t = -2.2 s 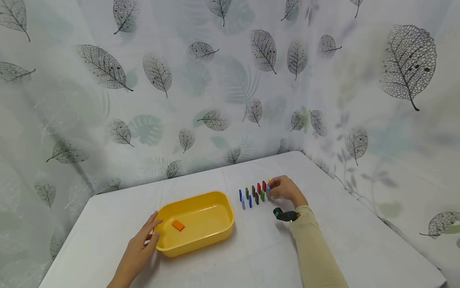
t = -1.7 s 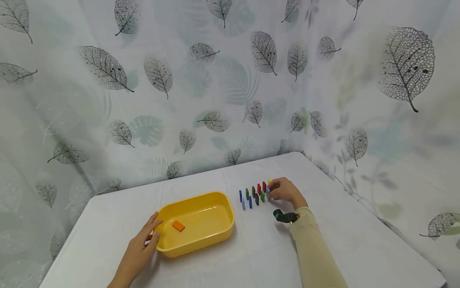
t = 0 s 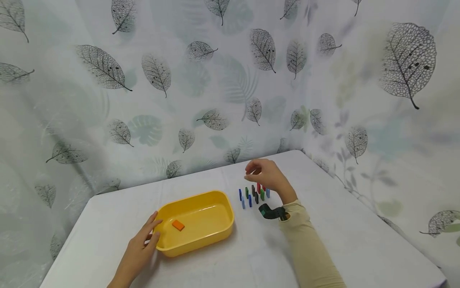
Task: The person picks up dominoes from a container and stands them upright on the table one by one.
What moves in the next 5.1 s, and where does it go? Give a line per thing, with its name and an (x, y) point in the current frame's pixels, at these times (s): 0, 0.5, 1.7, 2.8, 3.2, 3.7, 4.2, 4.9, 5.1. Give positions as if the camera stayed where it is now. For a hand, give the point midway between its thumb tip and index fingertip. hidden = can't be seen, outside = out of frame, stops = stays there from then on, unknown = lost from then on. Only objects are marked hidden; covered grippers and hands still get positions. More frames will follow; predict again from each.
right hand: (248, 175) (225, 188) (173, 224) (180, 232) (178, 231) (182, 225) stops

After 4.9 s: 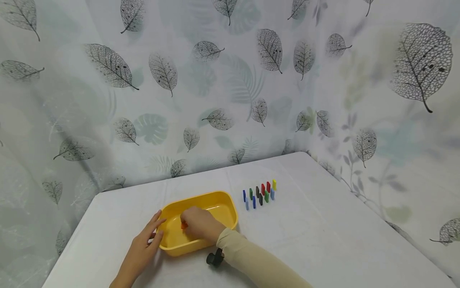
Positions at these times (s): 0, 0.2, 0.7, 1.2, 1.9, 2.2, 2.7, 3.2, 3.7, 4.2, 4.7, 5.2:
orange domino: (184, 225) (184, 222) (188, 213) (200, 199) (219, 181) (224, 177) (237, 171) (249, 168) (259, 169) (266, 170) (273, 172) (276, 176)
right hand: (187, 229) (187, 227) (188, 218) (199, 204) (219, 186) (224, 182) (236, 175) (249, 171) (259, 170) (267, 171) (273, 174) (277, 178)

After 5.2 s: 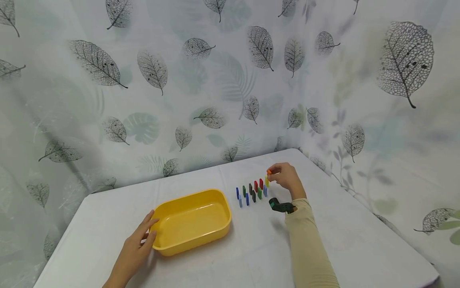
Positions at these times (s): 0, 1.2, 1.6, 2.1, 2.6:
orange domino: (269, 174) (270, 183) (270, 184) stops
right hand: (270, 175) (271, 186) (271, 187) (271, 186) (267, 158)

